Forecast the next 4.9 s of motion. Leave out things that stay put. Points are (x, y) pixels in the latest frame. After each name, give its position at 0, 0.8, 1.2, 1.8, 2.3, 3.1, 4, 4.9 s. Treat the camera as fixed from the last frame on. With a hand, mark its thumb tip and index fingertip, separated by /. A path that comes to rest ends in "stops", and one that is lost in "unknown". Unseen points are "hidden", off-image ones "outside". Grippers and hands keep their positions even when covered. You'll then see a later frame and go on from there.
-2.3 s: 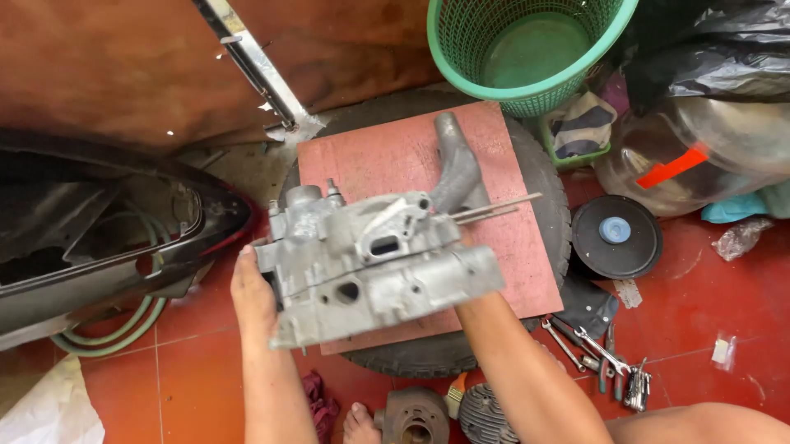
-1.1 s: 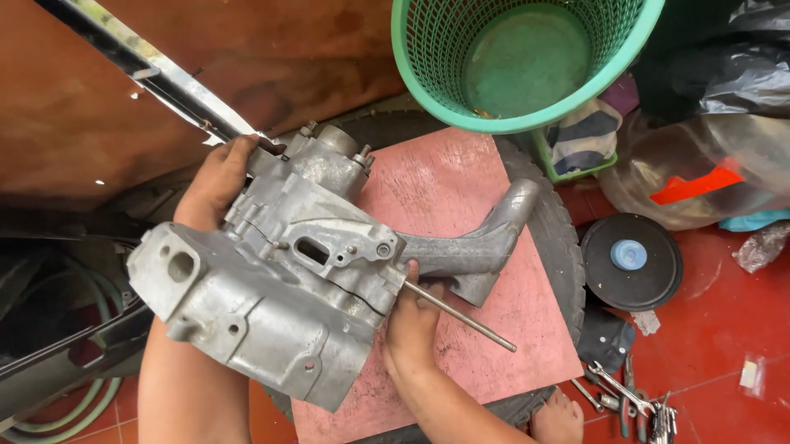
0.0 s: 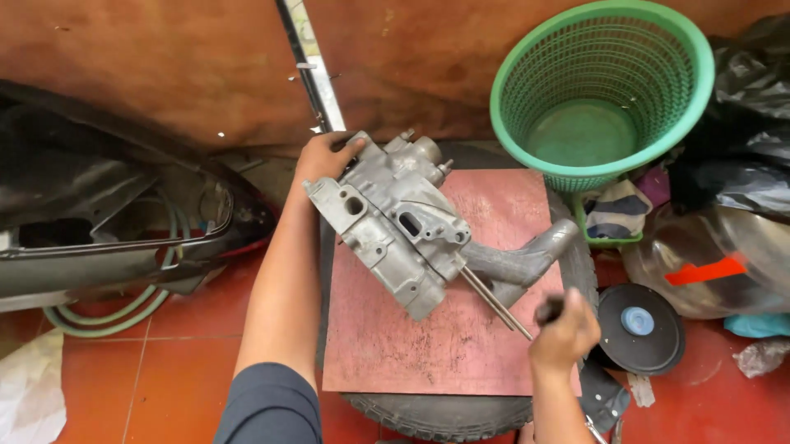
silver engine crankcase: (407, 224) (416, 221) (410, 217) (414, 188) (431, 157) (434, 149) (454, 154) (454, 154)
rusty finned cylinder barrel: outside outside outside outside outside outside outside (409, 422)
round finned cylinder head: outside outside outside outside outside outside outside (473, 435)
left hand: (360, 145)/(354, 139) (462, 309)/(410, 278) (468, 287)/(398, 259) (435, 249)/(415, 239) (425, 220)/(411, 212) (430, 212)/(410, 197) (461, 414)/(447, 411) (402, 415)/(410, 398)
right hand: (572, 296)/(546, 295) (473, 271)/(469, 223) (473, 272)/(474, 231) (464, 257)/(481, 225) (457, 242)/(480, 216) (468, 252)/(486, 217) (471, 425)/(475, 410) outside/(485, 391)

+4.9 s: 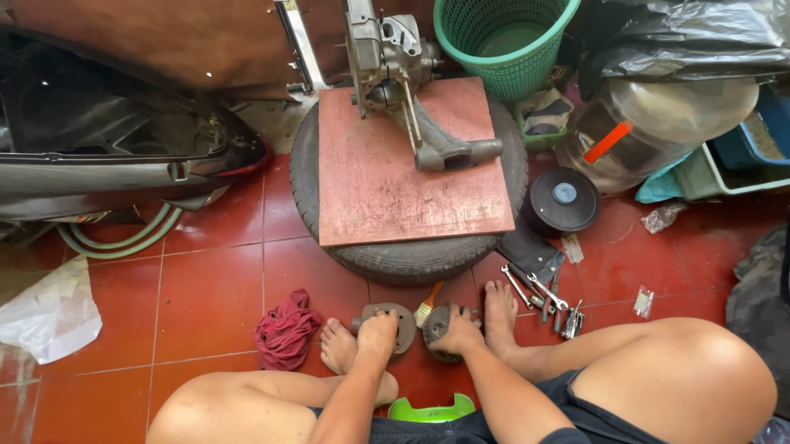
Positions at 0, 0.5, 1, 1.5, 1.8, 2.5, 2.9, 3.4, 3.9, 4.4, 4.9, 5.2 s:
rusty finned cylinder barrel: (388, 328) (381, 308) (390, 207) (391, 193) (386, 191) (385, 197) (385, 194) (378, 198) (384, 207) (384, 203) (399, 204) (394, 207)
round finned cylinder head: (444, 333) (465, 263) (454, 209) (447, 193) stops
orange-handled paintbrush: (428, 303) (428, 303) (428, 303) (422, 281) (434, 296) (419, 217) (408, 237) (415, 195) (411, 174) (411, 195) (402, 215) (399, 172)
left hand: (382, 330)/(387, 316) (378, 327)/(367, 292) (388, 228)/(379, 200) (395, 212)/(389, 176) (383, 213)/(382, 172) (384, 210)/(382, 176) (382, 208)/(379, 173) (376, 213)/(368, 159) (376, 243)/(355, 184) (391, 239)/(349, 195) (386, 244)/(361, 199) (387, 241)/(358, 201)
right hand: (427, 348)/(453, 305) (457, 286)/(459, 226) (454, 232)/(446, 182) (431, 278)/(427, 268) (444, 296)/(444, 294) (440, 229)/(440, 221) (432, 241)/(428, 239) (446, 212)/(445, 201) (434, 192)/(426, 178) (406, 205)/(408, 202) (411, 224)/(410, 215) (404, 182)/(402, 168)

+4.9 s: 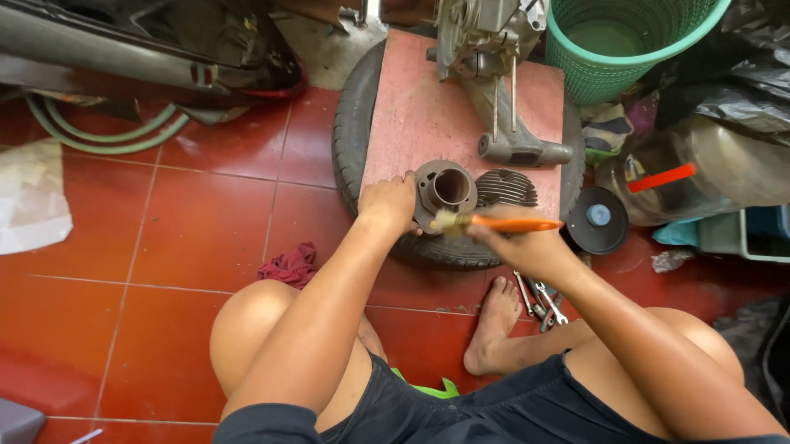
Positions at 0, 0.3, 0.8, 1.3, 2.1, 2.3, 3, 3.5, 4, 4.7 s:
silver engine crankcase: (488, 52) (488, 52) (488, 52) (488, 52) (488, 52) (488, 52) (504, 35) (530, 53) stops
rusty finned cylinder barrel: (446, 195) (443, 197) (440, 197) (443, 194) (449, 192) (449, 192) (449, 192) (458, 194) (454, 188) (461, 188)
orange-handled paintbrush: (484, 223) (498, 175) (492, 174) (492, 198) (600, 110) (578, 73) (546, 79) (577, 143) (552, 178) (461, 241)
left hand: (415, 230)/(404, 174) (420, 229)/(403, 176) (418, 225)/(402, 175) (436, 217)/(439, 165) (472, 116)/(440, 82) (506, 69)/(454, 37) (508, 75)/(458, 42) (447, 175)/(438, 147) (429, 193)/(434, 157) (428, 188)/(438, 158)
right hand: (475, 230)/(473, 218) (480, 181)/(482, 164) (477, 184)/(477, 173) (472, 206)/(467, 201) (555, 121)/(540, 118) (544, 103)/(540, 82) (515, 107)/(515, 85) (544, 141)/(530, 150) (522, 165)/(519, 163) (443, 228)/(439, 225)

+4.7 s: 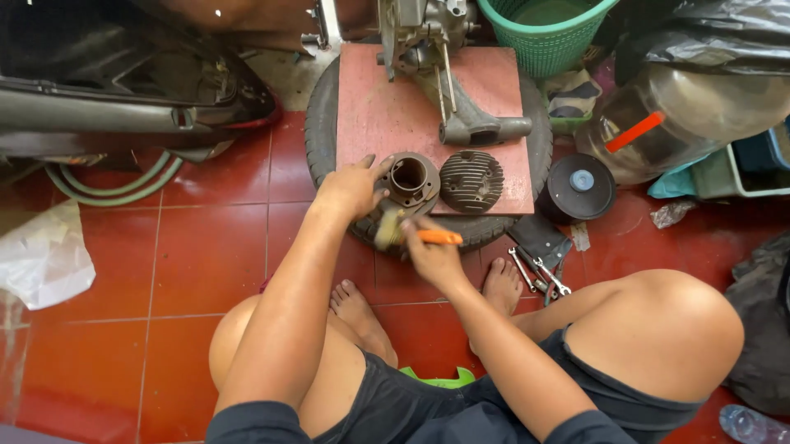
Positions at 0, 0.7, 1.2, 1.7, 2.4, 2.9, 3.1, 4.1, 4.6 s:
rusty finned cylinder barrel: (409, 184) (405, 181) (408, 178) (408, 180) (400, 180) (390, 184) stops
orange-handled paintbrush: (417, 233) (474, 201) (481, 204) (430, 232) (464, 201) (471, 194) (415, 235) (453, 208) (472, 200)
left hand: (384, 192)/(388, 161) (396, 197)/(400, 154) (403, 193)/(403, 150) (406, 196)/(403, 154) (403, 169)/(378, 151) (389, 188)/(372, 161) (390, 191)/(374, 161) (392, 188)/(379, 156) (395, 187)/(384, 152)
right hand: (405, 226)/(403, 223) (460, 192)/(462, 178) (471, 200)/(476, 187) (421, 225)/(416, 226) (465, 188)/(455, 185) (460, 187)/(456, 184) (403, 219)/(401, 218) (431, 200)/(431, 193) (454, 195)/(450, 193)

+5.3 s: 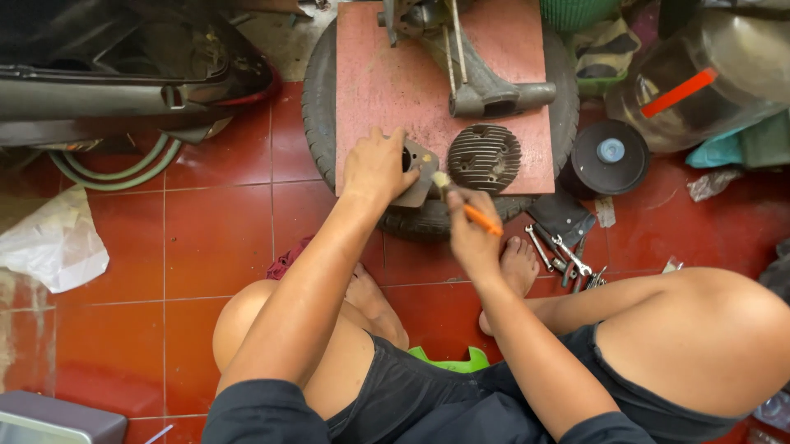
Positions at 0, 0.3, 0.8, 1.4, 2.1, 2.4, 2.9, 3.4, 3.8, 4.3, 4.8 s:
rusty finned cylinder barrel: (412, 171) (413, 174) (414, 173) (424, 173) (407, 176) (408, 168) (407, 167) (422, 179) (421, 177) (431, 181) (406, 181)
orange-handled paintbrush: (464, 206) (470, 198) (490, 183) (473, 205) (477, 201) (469, 203) (467, 211) (489, 191) (492, 182) (494, 192) (467, 209)
left hand: (415, 171)/(398, 141) (410, 175)/(395, 141) (410, 174)/(396, 145) (422, 170)/(412, 148) (381, 157)/(384, 155) (378, 162)/(378, 158) (414, 209)/(403, 129) (424, 226)/(435, 147) (418, 228)/(444, 153) (417, 226)/(440, 149) (400, 175)/(394, 136)
right hand: (450, 195)/(447, 196) (457, 188)/(456, 184) (482, 173)/(476, 174) (477, 181)/(463, 176) (473, 178)/(449, 175) (471, 189)/(443, 198) (474, 198)/(458, 199) (502, 172)/(475, 170) (507, 172)/(480, 164) (485, 161)/(481, 166) (459, 193)/(450, 191)

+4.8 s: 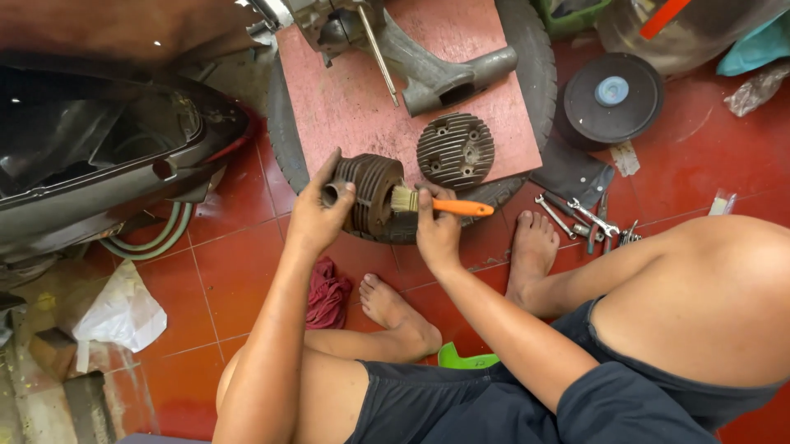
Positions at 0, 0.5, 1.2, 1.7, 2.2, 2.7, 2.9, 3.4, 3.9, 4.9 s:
rusty finned cylinder barrel: (367, 195) (350, 192) (379, 191) (378, 193) (380, 192) (392, 190) (393, 187) (372, 201) (376, 203) (379, 190)
orange-handled paintbrush: (437, 203) (432, 196) (418, 208) (418, 206) (410, 222) (427, 198) (424, 198) (406, 209) (403, 220) (413, 205)
left hand: (357, 192)/(342, 155) (311, 178)/(314, 153) (370, 175)/(364, 149) (366, 178)/(360, 150) (367, 176)/(361, 148) (374, 180)/(357, 152) (376, 179)/(355, 155) (358, 189)/(335, 172) (364, 189)/(344, 170) (364, 186)/(341, 167)
right hand: (423, 192)/(417, 190) (420, 189)/(409, 179) (407, 213)/(409, 201) (408, 212)/(409, 202) (401, 218)/(404, 207) (429, 188)/(427, 197) (423, 191)/(421, 197) (402, 207)/(401, 205) (391, 223)/(393, 215) (401, 211)/(402, 202)

